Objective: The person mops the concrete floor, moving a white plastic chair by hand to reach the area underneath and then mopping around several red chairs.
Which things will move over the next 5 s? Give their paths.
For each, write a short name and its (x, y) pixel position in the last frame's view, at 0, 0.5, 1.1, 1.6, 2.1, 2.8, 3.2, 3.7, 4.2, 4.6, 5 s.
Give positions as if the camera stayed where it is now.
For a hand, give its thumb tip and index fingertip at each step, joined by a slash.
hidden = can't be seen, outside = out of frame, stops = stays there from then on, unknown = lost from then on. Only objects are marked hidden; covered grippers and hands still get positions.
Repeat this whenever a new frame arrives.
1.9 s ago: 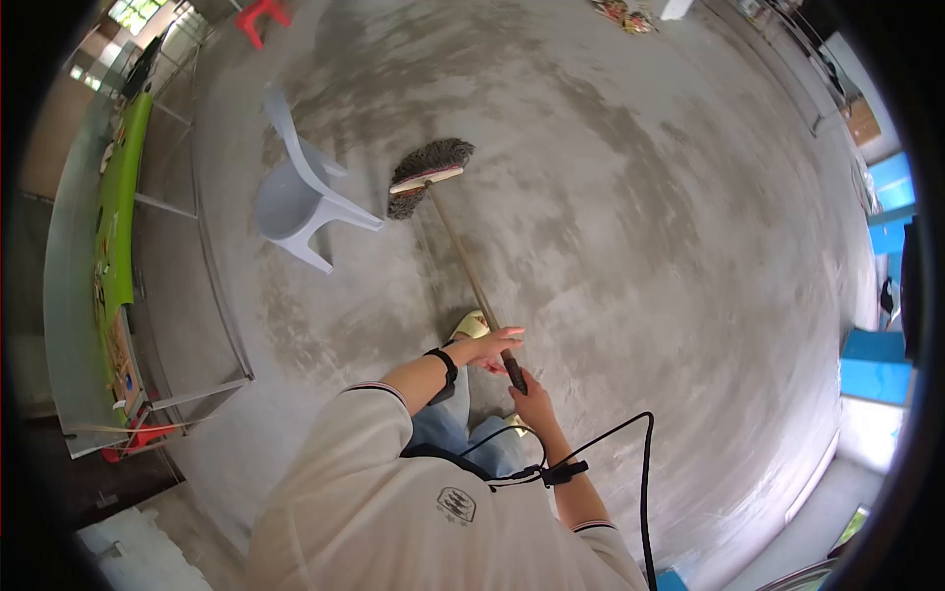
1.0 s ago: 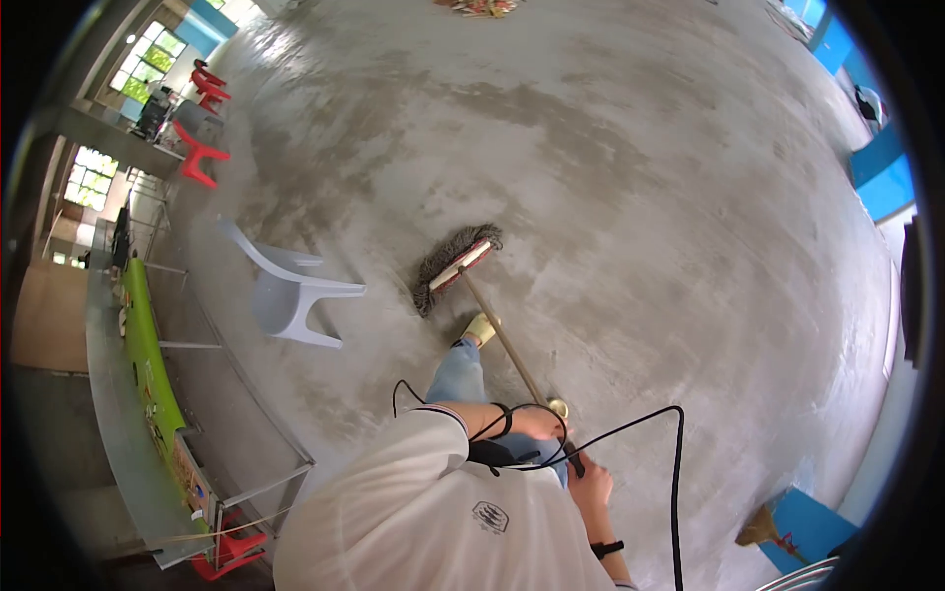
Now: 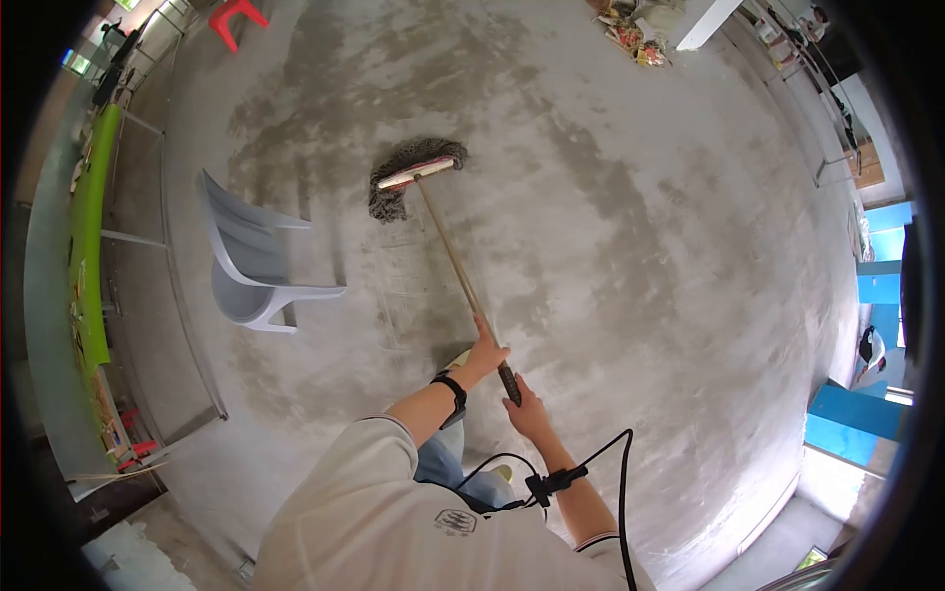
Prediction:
string mop with wooden handle: (456, 262) (519, 378) (588, 472) (588, 386) (592, 256) (637, 311) (683, 409) (701, 409) (669, 283) (641, 187) (652, 208)
left hand: (505, 351)/(471, 317) (558, 459)/(530, 431) (586, 549)/(573, 537) (586, 466)/(566, 439) (617, 344)/(586, 313) (659, 388)/(634, 362) (687, 490)/(671, 495) (705, 474)/(695, 476) (687, 366)/(660, 343) (674, 259)/(640, 241) (681, 280)/(651, 258)
right hand: (506, 401)/(520, 376) (558, 506)/(561, 491) outside/(609, 583) (594, 510)/(602, 496) (634, 388)/(641, 368) (676, 431)/(681, 409) (706, 525)/(712, 509) (725, 505)/(729, 492) (715, 401)/(716, 383) (706, 289)/(701, 267) (722, 314)/(717, 293)

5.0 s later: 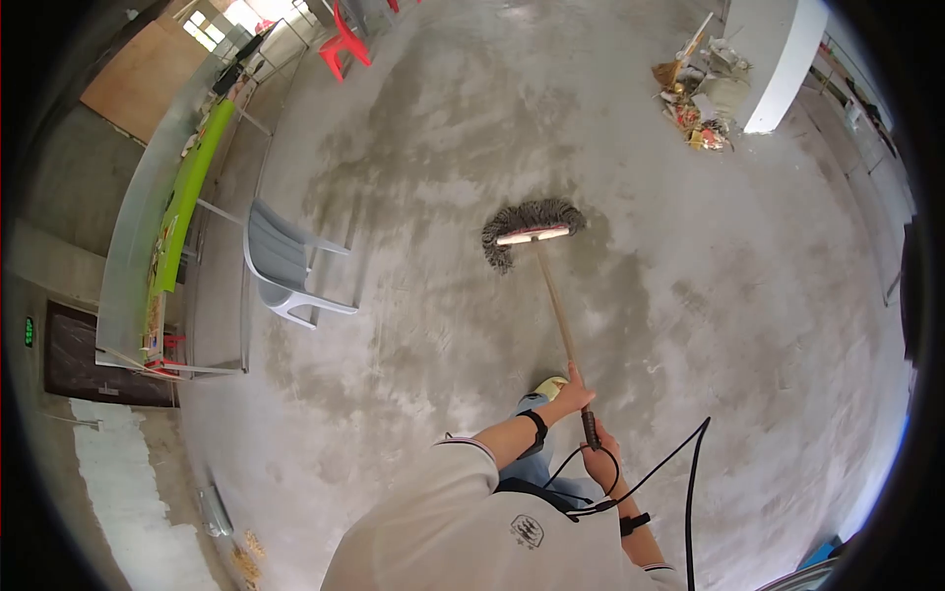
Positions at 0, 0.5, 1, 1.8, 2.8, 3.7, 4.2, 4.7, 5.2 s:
string mop with wooden handle: (557, 307) (565, 470) (451, 558) (337, 554) (232, 526) (242, 543) (225, 496) (212, 492) (259, 566)
left hand: (589, 393)/(564, 360) (579, 521)/(558, 494) (453, 571)/(453, 575) (312, 580)/(318, 575) (223, 560)/(225, 550) (238, 590)/outside (223, 546)/(224, 549) (225, 536)/(223, 531) outside
right hand: (586, 444)/(596, 418) (564, 580)/(579, 558) (517, 573)/(510, 566) (355, 544)/(361, 541) (242, 526)/(242, 528) (254, 563)/(258, 560) (233, 517)/(240, 510) (249, 519)/(252, 517) (268, 585)/(269, 585)

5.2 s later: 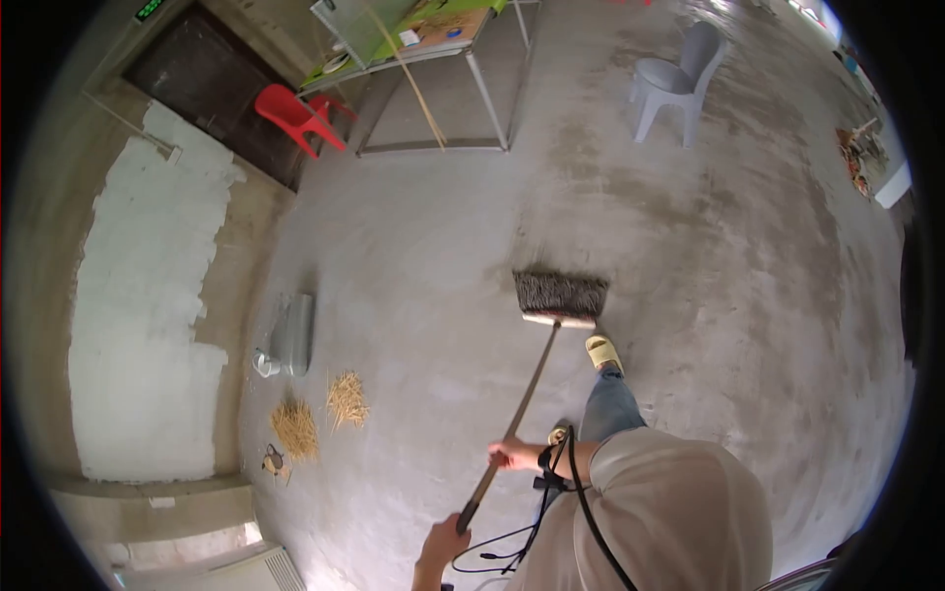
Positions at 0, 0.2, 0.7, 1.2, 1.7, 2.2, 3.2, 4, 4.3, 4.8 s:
string mop with wooden handle: (532, 386) (530, 423) (554, 339) (627, 198) (601, 302) (525, 466) (613, 331) (550, 524) (516, 582) (531, 563)
left hand: (469, 530)/(460, 522) (478, 573)/(469, 566) (501, 473)/(495, 468) (614, 271)/(609, 274) (552, 415)/(545, 413) outside/(455, 568) (590, 447)/(579, 426) outside outside outside
right hand: (487, 448)/(490, 449) (491, 498)/(493, 498) (521, 405)/(524, 401) (654, 311)/(649, 306) (613, 371)/(606, 368) (477, 522)/(482, 527) (589, 399)/(597, 385) (519, 545)/(521, 528) outside outside

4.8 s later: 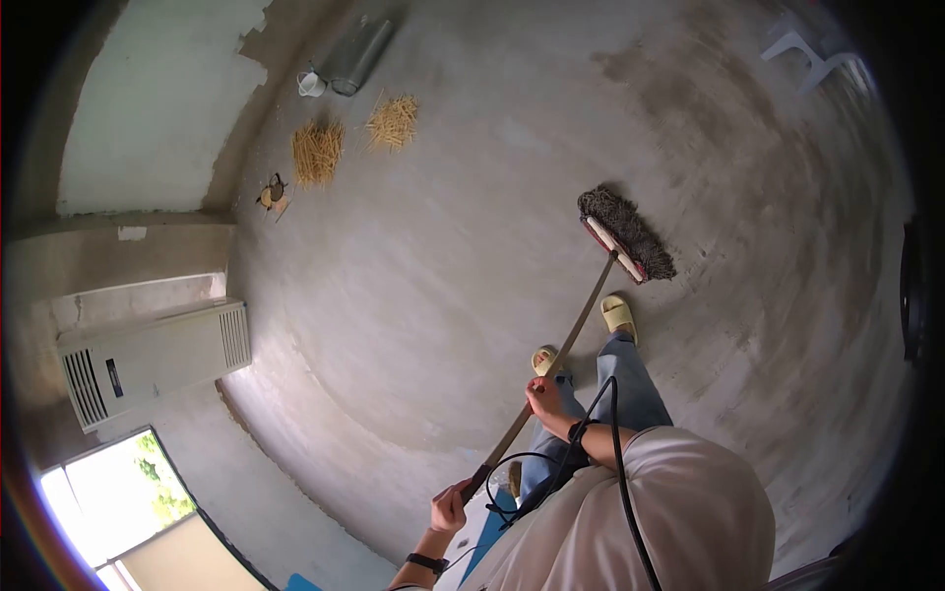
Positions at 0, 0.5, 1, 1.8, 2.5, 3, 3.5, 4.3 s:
string mop with wooden handle: (577, 327) (647, 233) (699, 182) (433, 268) (543, 200) (606, 83) (468, 186) (499, 196)
left hand: (455, 487)/(465, 480) (579, 369)/(582, 351) (664, 298)/(651, 270) (298, 392)/(301, 375) (428, 342)/(428, 327) (557, 160)/(554, 168) (349, 290)/(352, 297) (381, 338)/(384, 332)
right hand: (527, 388)/(529, 388) (623, 278)/(631, 264) (678, 237)/(673, 233) (390, 331)/(399, 330) (498, 258)/(523, 242) (567, 147)/(577, 137) (415, 227)/(419, 241) (427, 283)/(435, 276)

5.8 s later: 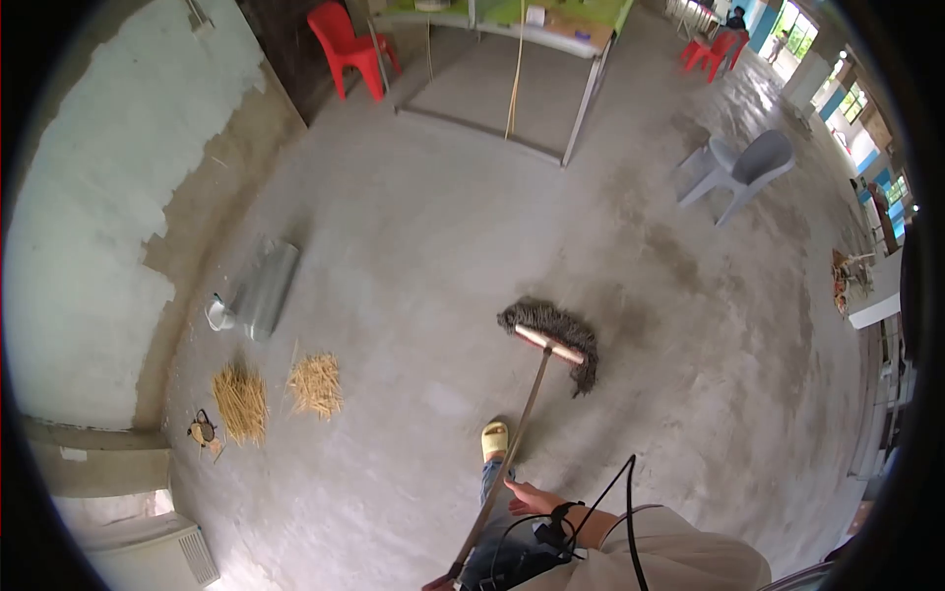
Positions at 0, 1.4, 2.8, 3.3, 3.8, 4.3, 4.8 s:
string mop with wooden handle: (520, 428) (618, 253) (621, 216) (628, 202) (666, 135) (656, 104) (659, 80)
left hand: (440, 577)/(445, 576) (617, 348)/(601, 341) (584, 281)/(570, 272) (609, 292)/(602, 298) (672, 161)/(663, 151) (661, 122)/(654, 116) (666, 89)/(660, 84)
right hand: (506, 481)/(510, 493) (602, 280)/(614, 281) (565, 267)/(570, 270) (604, 270)/(601, 265) (641, 167)/(650, 170) (637, 135)/(634, 138) (644, 105)/(642, 108)

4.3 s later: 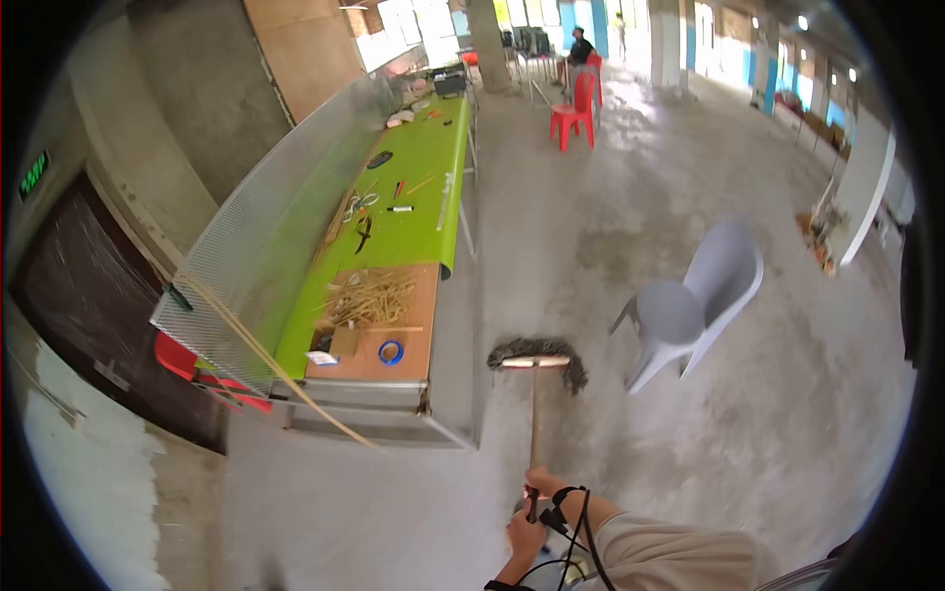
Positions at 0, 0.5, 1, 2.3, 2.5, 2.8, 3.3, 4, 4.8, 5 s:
string mop with wooden handle: (536, 417) (528, 360) (554, 353) (543, 422) (554, 360) (567, 315) (600, 464) (649, 537) (727, 493) (723, 533)
left hand: (538, 519)/(527, 502) (536, 439)/(525, 420) (584, 462)/(562, 448) (551, 549)/(536, 548) (569, 460)/(554, 459) (577, 393)/(563, 393) (580, 590)/(562, 589) outside outside outside
right hand: (524, 473)/(522, 478) (521, 412)/(521, 416) (558, 417)/(563, 417) (533, 495)/(537, 495) (551, 420)/(552, 419) (570, 369)/(567, 362) (579, 497)/(573, 492) (621, 578)/(621, 581) (697, 529)/(689, 527) (683, 581)/(676, 580)

